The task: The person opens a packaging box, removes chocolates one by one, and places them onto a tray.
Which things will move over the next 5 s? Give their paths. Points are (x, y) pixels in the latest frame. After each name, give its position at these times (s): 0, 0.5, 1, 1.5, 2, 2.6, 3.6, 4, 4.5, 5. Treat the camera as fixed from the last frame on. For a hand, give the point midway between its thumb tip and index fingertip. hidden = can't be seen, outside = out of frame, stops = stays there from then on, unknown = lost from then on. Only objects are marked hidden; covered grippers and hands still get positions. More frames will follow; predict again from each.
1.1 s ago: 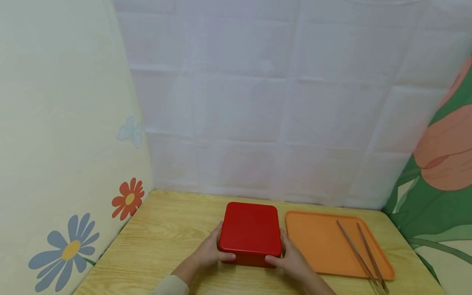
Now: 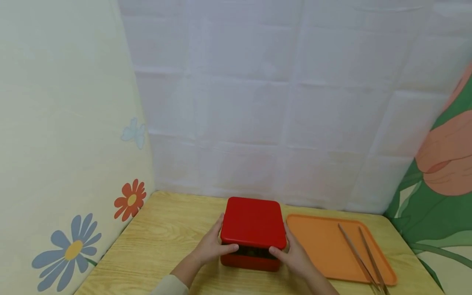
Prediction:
red square box lid: (254, 222) (255, 217) (258, 214) (257, 210) (254, 210) (253, 222) (210, 227) (189, 228) (177, 232) (175, 236)
left hand: (223, 228) (224, 224) (224, 219) (220, 215) (222, 214) (215, 213) (172, 219) (153, 220) (140, 224) (140, 227)
right hand: (268, 233) (271, 229) (276, 221) (277, 217) (277, 218) (278, 216) (234, 223) (213, 223) (197, 229) (195, 236)

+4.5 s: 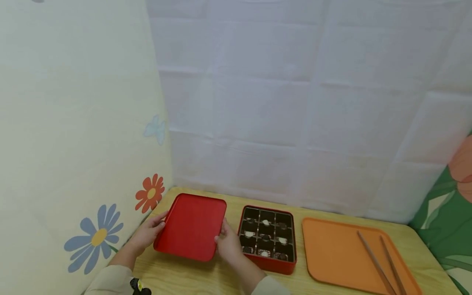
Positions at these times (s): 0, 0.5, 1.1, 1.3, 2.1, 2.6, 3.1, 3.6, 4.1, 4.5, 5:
left hand: (158, 217) (157, 220) (160, 225) (160, 226) (163, 225) (161, 224) (178, 221) (210, 221) (235, 233) (239, 235) (239, 238)
right hand: (211, 225) (209, 232) (208, 237) (208, 237) unknown

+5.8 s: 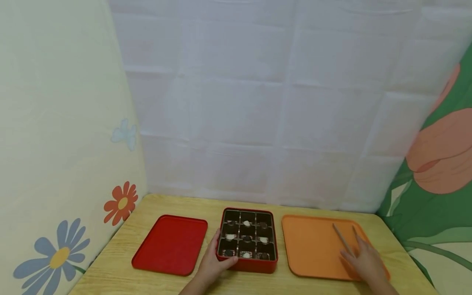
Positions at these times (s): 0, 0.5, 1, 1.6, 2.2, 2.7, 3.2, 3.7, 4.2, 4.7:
metal tongs: (360, 258) (360, 258) (360, 257) (357, 250) (346, 241) (327, 232) (304, 224) (283, 218) (269, 213) (261, 211)
right hand: (340, 241) (343, 249) (348, 257) (342, 247) (328, 232) (309, 225) (286, 221) (269, 217) (258, 213) (251, 214)

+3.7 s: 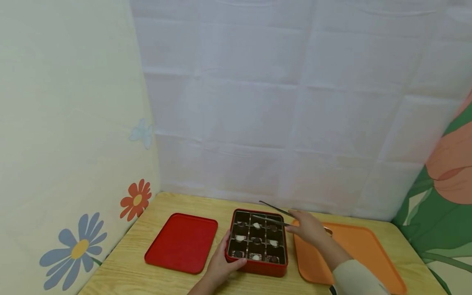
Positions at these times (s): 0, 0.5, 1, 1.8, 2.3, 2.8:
metal tongs: (294, 221) (280, 216) (272, 214) (263, 207) stops
right hand: (279, 220) (268, 216) (261, 216) (255, 213) unknown

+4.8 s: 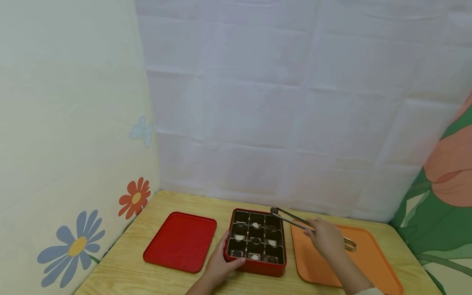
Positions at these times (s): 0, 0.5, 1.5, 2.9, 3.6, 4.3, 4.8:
metal tongs: (313, 228) (333, 240) (337, 249) (324, 234) (306, 224) (293, 217) (286, 214)
dark chocolate: (274, 211) (294, 219) (301, 228) (300, 229) (300, 229) hidden hidden
right hand: (296, 228) (315, 239) (320, 249) (306, 233) (289, 225) (278, 219) (275, 219)

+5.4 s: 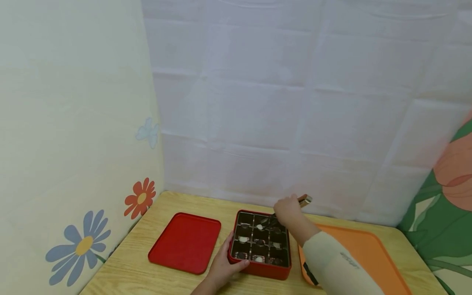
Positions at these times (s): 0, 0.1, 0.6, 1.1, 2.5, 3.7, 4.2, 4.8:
metal tongs: (285, 212) (284, 212) (283, 213) (284, 215) (300, 225) (346, 245) (360, 253) (362, 255)
white chocolate: (260, 227) (260, 227) (260, 227) (260, 226) (263, 217) (306, 223) (319, 230) (322, 233)
right hand: (276, 216) (275, 216) (272, 217) (272, 220) (285, 226) (327, 243) (340, 252) (343, 254)

